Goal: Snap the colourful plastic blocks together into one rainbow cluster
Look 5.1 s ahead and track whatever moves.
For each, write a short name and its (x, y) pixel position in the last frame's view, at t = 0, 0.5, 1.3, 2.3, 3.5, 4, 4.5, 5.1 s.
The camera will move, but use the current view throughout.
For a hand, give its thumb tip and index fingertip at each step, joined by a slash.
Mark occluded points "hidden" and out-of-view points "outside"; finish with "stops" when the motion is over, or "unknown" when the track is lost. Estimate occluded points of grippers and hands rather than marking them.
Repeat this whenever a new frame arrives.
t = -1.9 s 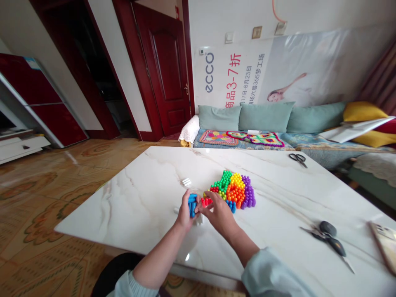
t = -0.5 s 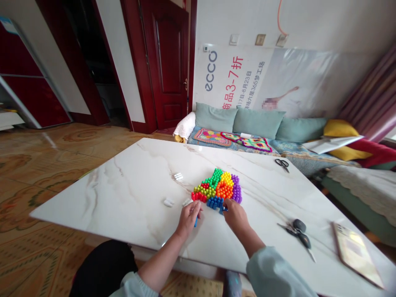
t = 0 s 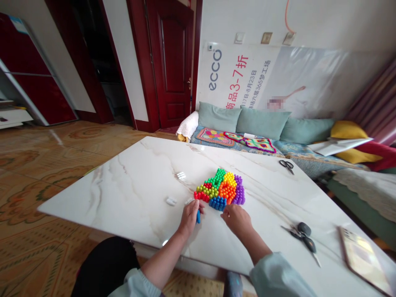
blue plastic block: (199, 216) (200, 210) (206, 207) (211, 205) hidden hidden hidden (213, 207)
white plastic block: (189, 201) (189, 201) (189, 201) (190, 200) (197, 202) (201, 205) (203, 202) (227, 190)
left hand: (198, 201)/(203, 209) (197, 201)/(203, 205) (200, 202)/(205, 205) (189, 209)/(192, 194) (201, 204)/(201, 205) (198, 204)/(199, 215) (201, 205)/(203, 217) (176, 204)/(179, 197)
right hand: (226, 214)/(225, 214) (201, 215)/(201, 210) (210, 210)/(209, 208) (215, 205)/(211, 205) (205, 205)/(202, 202) (202, 211)/(198, 202) (208, 207)/(201, 200) (229, 192)/(228, 190)

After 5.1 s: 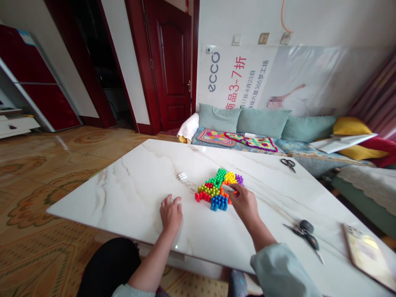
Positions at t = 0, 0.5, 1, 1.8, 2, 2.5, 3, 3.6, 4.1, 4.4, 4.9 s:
white plastic block: (228, 189) (238, 207) (232, 207) stops
white plastic block: (179, 197) (182, 194) (178, 195) (210, 206) (240, 200) (239, 207) stops
white plastic block: (183, 176) (183, 176) (183, 176) (183, 176) (183, 176) (183, 176) (183, 176) (184, 190) (195, 212) (196, 211) (200, 211)
left hand: (179, 204)/(181, 198) (182, 197)/(185, 193) (181, 196)/(181, 191) (206, 205)/(207, 202) (200, 206)/(201, 208) (200, 210)/(202, 212) (182, 185)/(182, 176) (181, 194)/(187, 188) (200, 213)/(199, 217) (203, 212)/(200, 216) (204, 211)/(201, 221)
right hand: (229, 191)/(229, 189) (244, 208)/(241, 207) (242, 204)/(237, 201) (212, 207)/(209, 206) (241, 202)/(239, 201) (246, 209)/(241, 205) (228, 198)/(226, 196) (210, 208)/(206, 205) (198, 218)/(193, 213) (205, 216)/(197, 212) (205, 217)/(198, 208)

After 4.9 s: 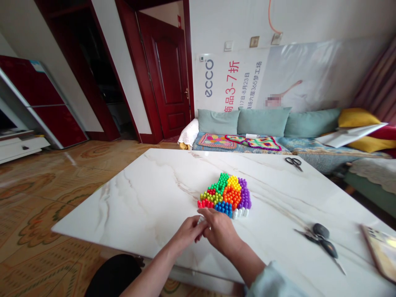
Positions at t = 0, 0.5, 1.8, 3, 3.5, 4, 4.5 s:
white plastic block: (202, 220) (241, 209) (240, 216) stops
left hand: (206, 220)/(203, 231) (184, 214)/(186, 214) stops
right hand: (207, 227)/(199, 217) (237, 205)/(239, 208) (238, 234)/(242, 238) stops

